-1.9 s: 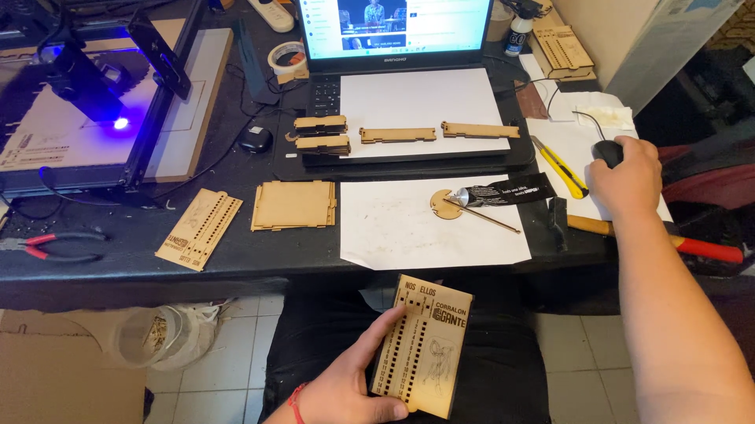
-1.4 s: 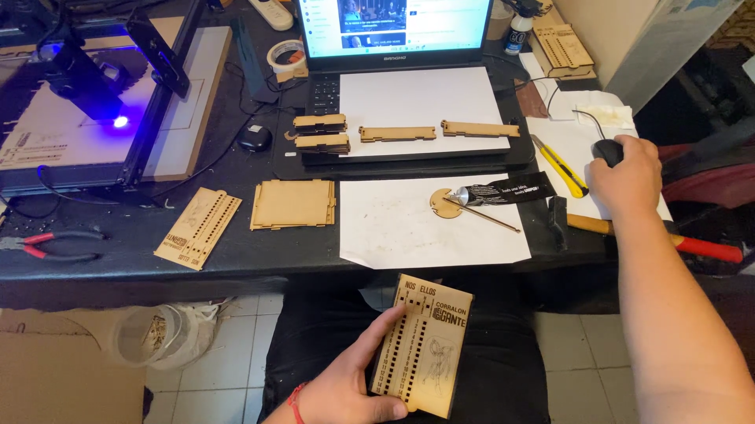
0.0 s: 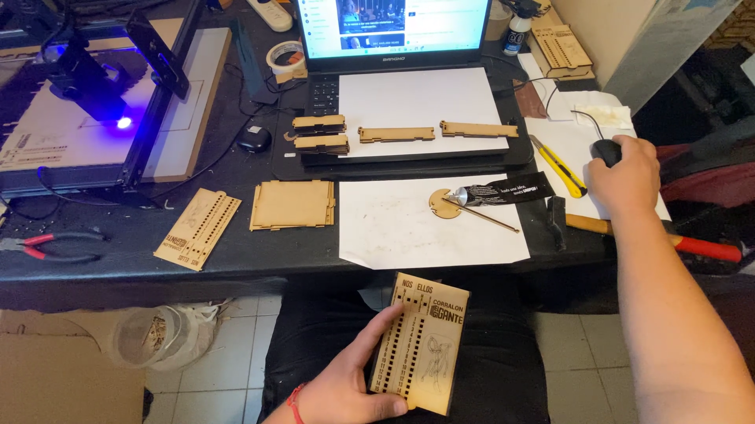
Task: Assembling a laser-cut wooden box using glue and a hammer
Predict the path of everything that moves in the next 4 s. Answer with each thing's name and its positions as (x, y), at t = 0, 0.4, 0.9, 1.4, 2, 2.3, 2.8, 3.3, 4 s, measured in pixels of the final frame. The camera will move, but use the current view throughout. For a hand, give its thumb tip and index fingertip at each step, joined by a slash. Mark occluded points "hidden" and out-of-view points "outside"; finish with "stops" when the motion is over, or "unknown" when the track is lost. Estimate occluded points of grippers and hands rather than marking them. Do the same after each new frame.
laser-cut wooden box with engraved hinged lid: (419, 343) (419, 344) (424, 350) (420, 346) (420, 349) (420, 349) (419, 347) (417, 343) (409, 295)
left hand: (405, 406)/(402, 307) (402, 423)/(399, 303) (410, 421)/(393, 302) (406, 418)/(393, 297) (401, 423)/(389, 299) (403, 422)/(391, 298) (400, 421)/(387, 299) (403, 418)/(392, 298) (398, 377)/(366, 259)
right hand: (599, 161)/(617, 139) (600, 161)/(616, 139) (599, 162)/(616, 140) (598, 162)/(615, 139) (597, 163)/(611, 139) (595, 163)/(599, 143) (596, 162)/(605, 140) (594, 161)/(610, 137) (561, 226)/(532, 212)

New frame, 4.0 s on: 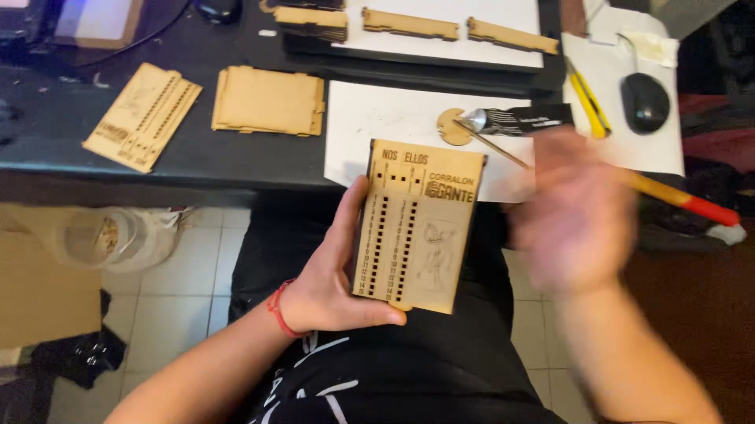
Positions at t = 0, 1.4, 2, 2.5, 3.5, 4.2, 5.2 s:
laser-cut wooden box with engraved hinged lid: (416, 227) (448, 215) (439, 225) (420, 216) (431, 199) (422, 200) (426, 191)
left hand: (394, 318)/(364, 178) (438, 282)/(458, 202) (436, 230)/(438, 212) (390, 149)/(382, 100) (396, 266)/(378, 185) (406, 301)/(403, 290) (430, 287)/(432, 270)
right hand: (611, 164)/(577, 143) (496, 208)/(419, 192) (487, 212)/(412, 204) (485, 223)/(374, 222) (493, 218)/(399, 205) (487, 226)/(396, 222) (477, 247)/(389, 225)

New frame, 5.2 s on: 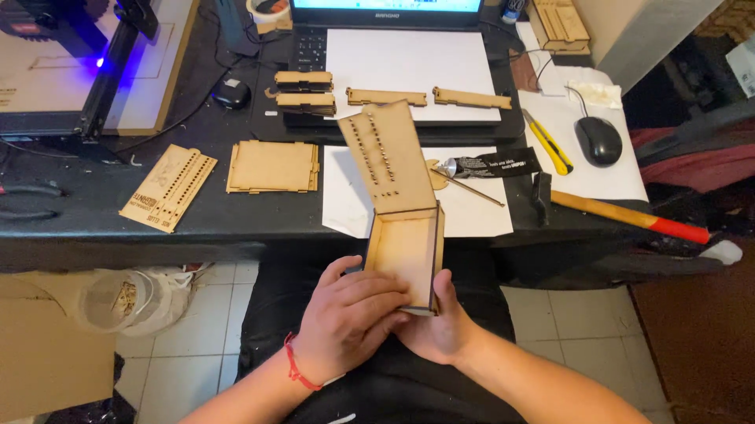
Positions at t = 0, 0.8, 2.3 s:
left hand: (408, 315)/(409, 299) (423, 311)/(408, 295) (400, 302)/(397, 281)
right hand: (450, 277)/(375, 264) (452, 266)/(376, 255) (464, 263)/(384, 242)

